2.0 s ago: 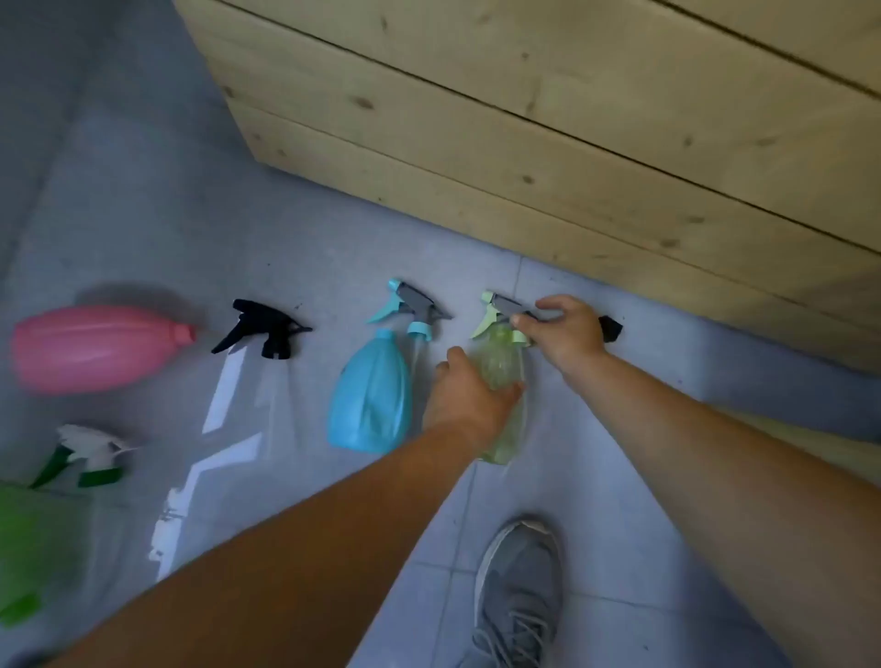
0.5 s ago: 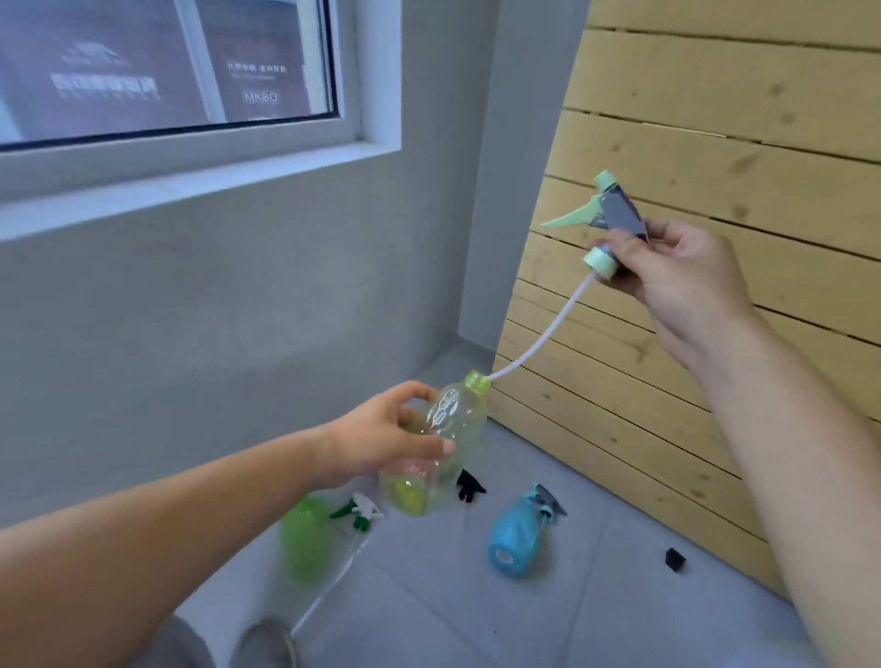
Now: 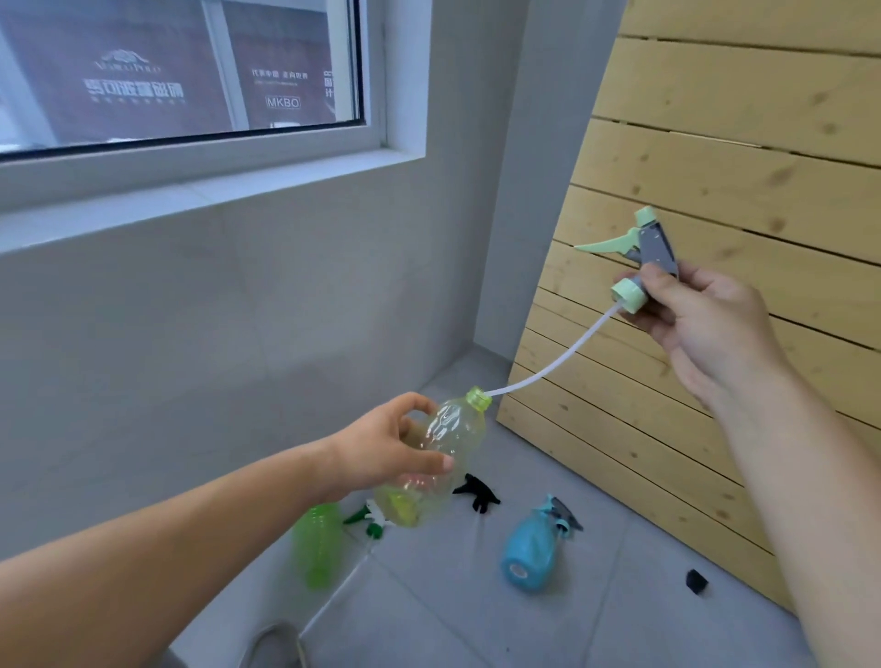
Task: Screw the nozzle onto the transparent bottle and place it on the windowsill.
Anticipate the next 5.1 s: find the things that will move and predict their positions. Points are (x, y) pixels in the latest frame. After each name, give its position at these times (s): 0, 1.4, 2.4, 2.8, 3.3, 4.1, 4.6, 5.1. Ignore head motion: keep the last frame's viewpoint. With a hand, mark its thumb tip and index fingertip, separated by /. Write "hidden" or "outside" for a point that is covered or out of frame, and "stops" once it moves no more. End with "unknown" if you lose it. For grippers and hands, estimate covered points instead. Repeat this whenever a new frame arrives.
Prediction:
transparent yellow-green bottle: (440, 449) (469, 455) (465, 456) (469, 448) (484, 444) (441, 379) (397, 211) (353, 115)
light green and grey spray nozzle: (652, 249) (544, 332) (543, 334) (545, 330) (522, 295) (445, 219) (370, 45) outside
left hand: (448, 470)/(441, 422) (498, 425)/(495, 418) (496, 425)/(491, 413) (504, 427)/(488, 399) (502, 401)/(511, 413) (451, 331)/(450, 350) (380, 186)/(383, 155) (347, 90)/(331, 75)
right hand: (643, 270)/(637, 267) (519, 361)/(524, 361) (512, 370)/(513, 349) (514, 367)/(519, 349) (523, 331)/(508, 331) (488, 283)/(471, 289) (399, 195)/(408, 151) (356, 98)/(363, 79)

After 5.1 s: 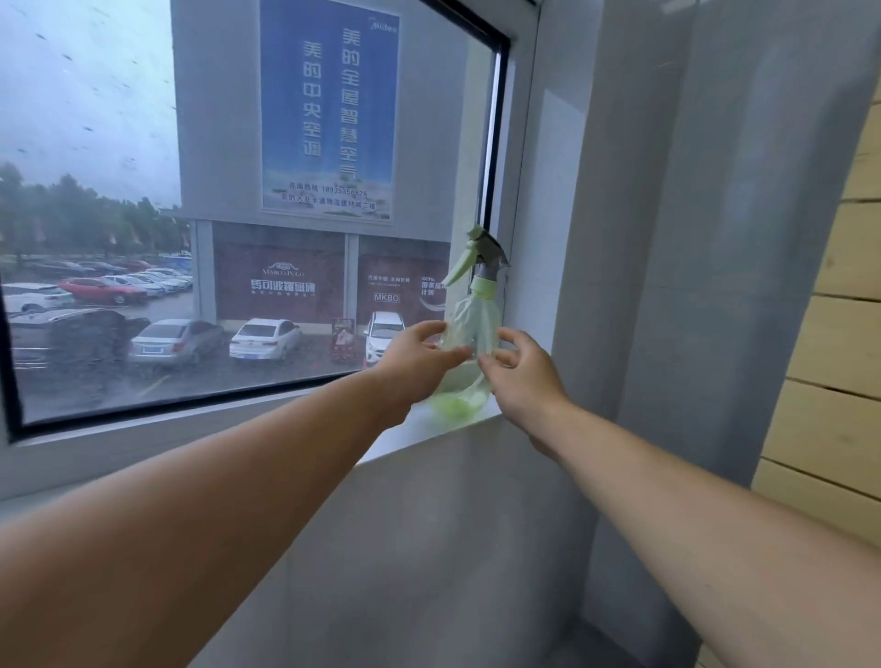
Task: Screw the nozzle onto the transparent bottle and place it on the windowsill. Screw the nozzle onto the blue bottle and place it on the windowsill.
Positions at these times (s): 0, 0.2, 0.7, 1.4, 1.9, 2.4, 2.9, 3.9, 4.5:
light green and grey spray nozzle: (485, 252) (462, 258) (460, 256) (465, 268) stops
left hand: (472, 345)/(454, 325) (466, 348)/(446, 331) (458, 360)/(449, 341) (576, 551)/(551, 532) outside outside outside unknown
right hand: (482, 352)/(490, 330) (475, 353)/(485, 334) (470, 358)/(487, 337) (679, 593)/(672, 572) outside outside outside outside outside

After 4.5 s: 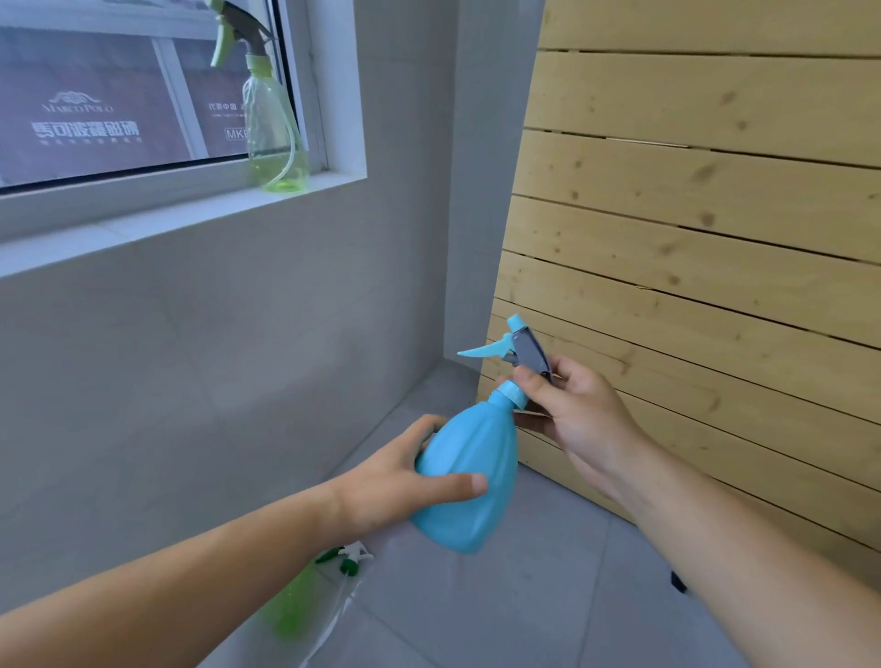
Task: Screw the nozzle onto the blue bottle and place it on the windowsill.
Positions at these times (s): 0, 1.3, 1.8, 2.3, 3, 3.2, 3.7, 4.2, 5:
blue bottle: (468, 474) (496, 464) (492, 463) (490, 464) (497, 469) (492, 470) (486, 463) (489, 448) (288, 231)
blue and grey spray nozzle: (526, 350) (533, 353) (525, 350) (517, 347) (512, 339) (514, 340) (510, 338) (516, 322) (258, 94)
left hand: (484, 482)/(470, 441) (502, 448)/(490, 423) (525, 460)/(484, 416) (532, 465)/(483, 425) (529, 465)/(509, 435) (517, 448)/(508, 437) (521, 443)/(493, 433) (494, 427)/(494, 425) (261, 211)/(270, 198)
right hand: (516, 369)/(510, 362) (516, 372)/(511, 370) (508, 373)/(508, 374) (507, 374)/(504, 373) (515, 365)/(504, 354) (517, 367)/(505, 355) (507, 366)/(500, 357) (520, 357)/(501, 362) (305, 218)/(308, 169)

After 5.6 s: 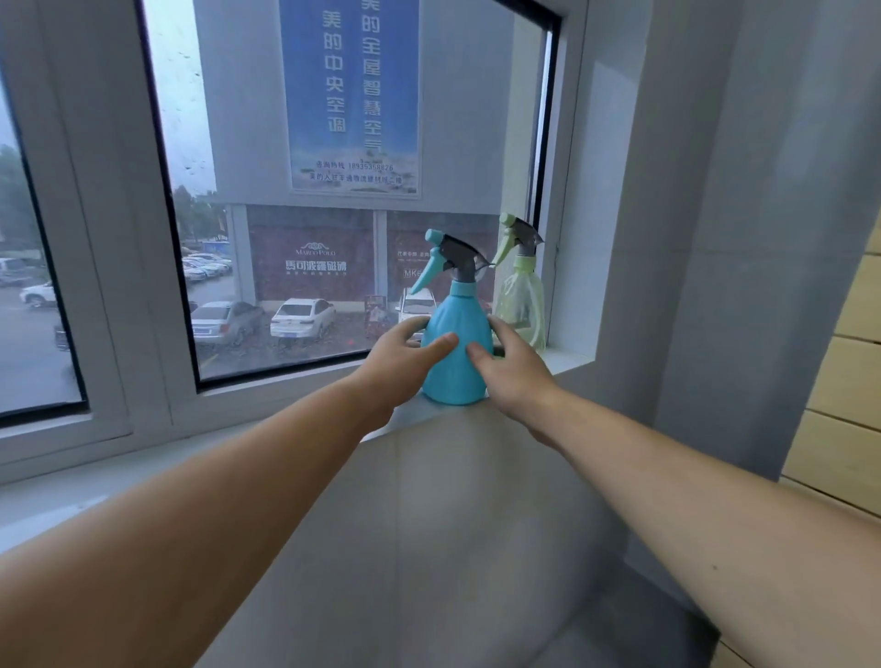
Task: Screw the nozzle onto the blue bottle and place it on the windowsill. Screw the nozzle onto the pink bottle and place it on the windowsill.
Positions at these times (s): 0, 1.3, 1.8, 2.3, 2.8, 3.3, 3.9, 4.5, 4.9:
left hand: (455, 339)/(442, 326) (535, 420)/(504, 418) outside outside outside outside outside outside outside
right hand: (469, 336)/(478, 310) (601, 489)/(597, 483) outside outside outside outside outside outside outside

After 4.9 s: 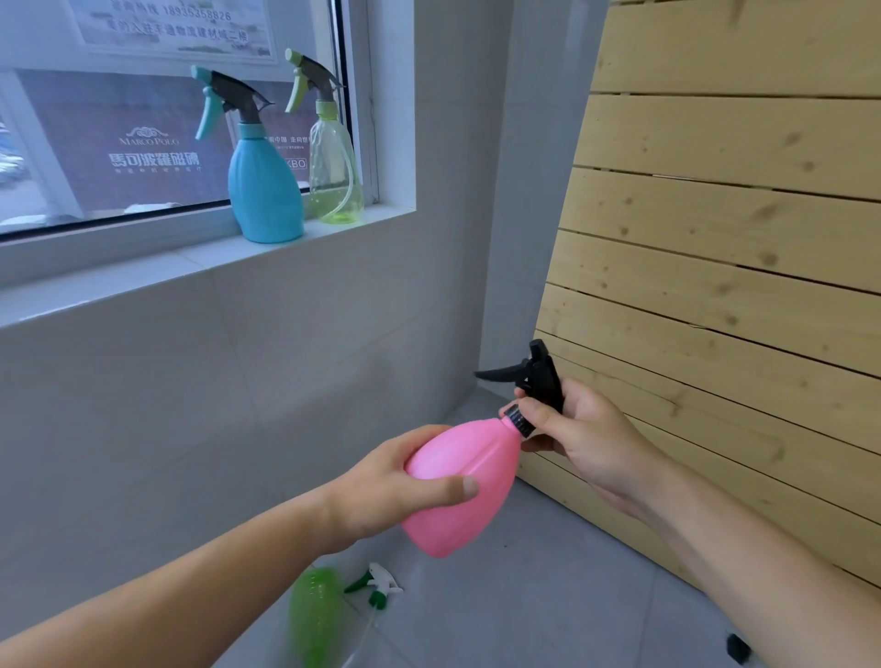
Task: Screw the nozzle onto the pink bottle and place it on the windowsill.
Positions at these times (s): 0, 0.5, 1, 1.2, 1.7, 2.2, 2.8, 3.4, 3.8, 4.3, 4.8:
pink bottle: (463, 482) (462, 485) (477, 481) (475, 464) (478, 464) (468, 439) (478, 445) (474, 448) (475, 442) (475, 443) (475, 434)
black spray nozzle: (538, 377) (529, 386) (533, 380) (538, 378) (549, 376) (552, 365) (557, 366) (553, 367) (555, 366) (556, 366) (560, 359)
left hand: (474, 486)/(475, 439) (479, 491)/(476, 439) (476, 510)/(468, 434) (491, 516)/(466, 422) (478, 467)/(463, 470) (477, 444)/(456, 418) (500, 479)/(490, 440) (456, 409)/(474, 427) (492, 471)/(485, 425) (456, 415)/(472, 427) (477, 437)/(453, 420)
right hand: (522, 399)/(514, 396) (505, 414)/(508, 406) (511, 408)/(510, 407) (513, 401)/(514, 405) (523, 397)/(524, 401) (527, 390)/(526, 393) (533, 386)/(533, 390) (530, 386)/(529, 391) (532, 386)/(533, 390) (532, 388)/(531, 390) (538, 384)/(533, 384)

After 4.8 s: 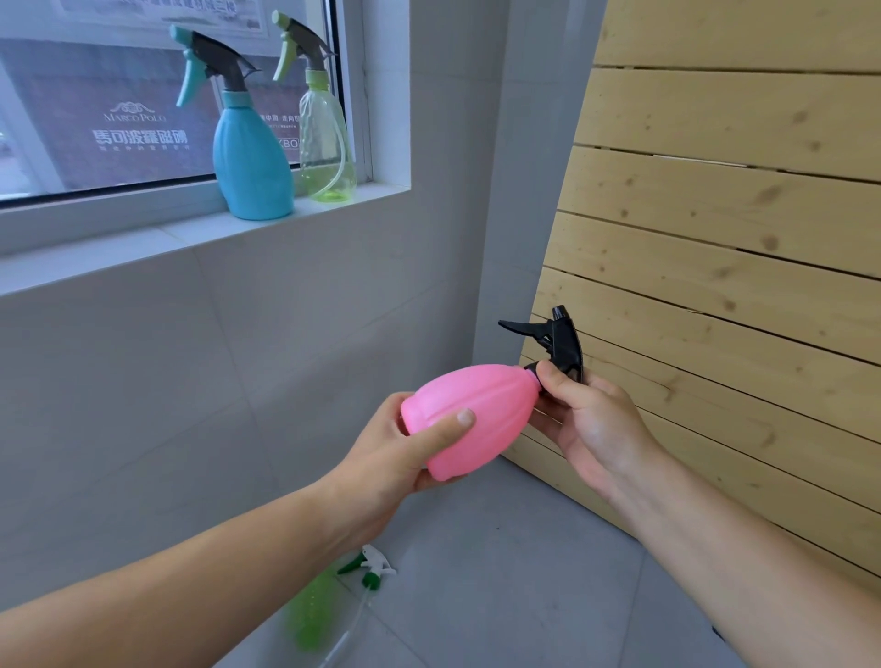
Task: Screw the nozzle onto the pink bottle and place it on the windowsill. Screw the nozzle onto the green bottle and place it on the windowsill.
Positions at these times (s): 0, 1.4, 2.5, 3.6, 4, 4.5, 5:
pink bottle: (469, 417) (448, 407) (154, 190) (164, 188) (164, 188) hidden hidden
black spray nozzle: (559, 340) (467, 260) (12, 26) (35, 38) hidden hidden hidden
green ribbed bottle: (312, 609) (312, 609) (312, 609) (312, 609) (312, 609) (313, 590) (313, 579)
left hand: (472, 420)/(447, 404) (437, 404)/(445, 375) (111, 175)/(101, 147) (151, 234)/(140, 233) (303, 453)/(297, 461) (311, 625)/(322, 546) (324, 596)/(287, 556)
right hand: (534, 367)/(529, 367) (482, 309)/(477, 302) (136, 192)/(158, 140) (260, 272)/(289, 253) (365, 465)/(381, 455) (362, 550)/(390, 548) (361, 572)/(382, 567)

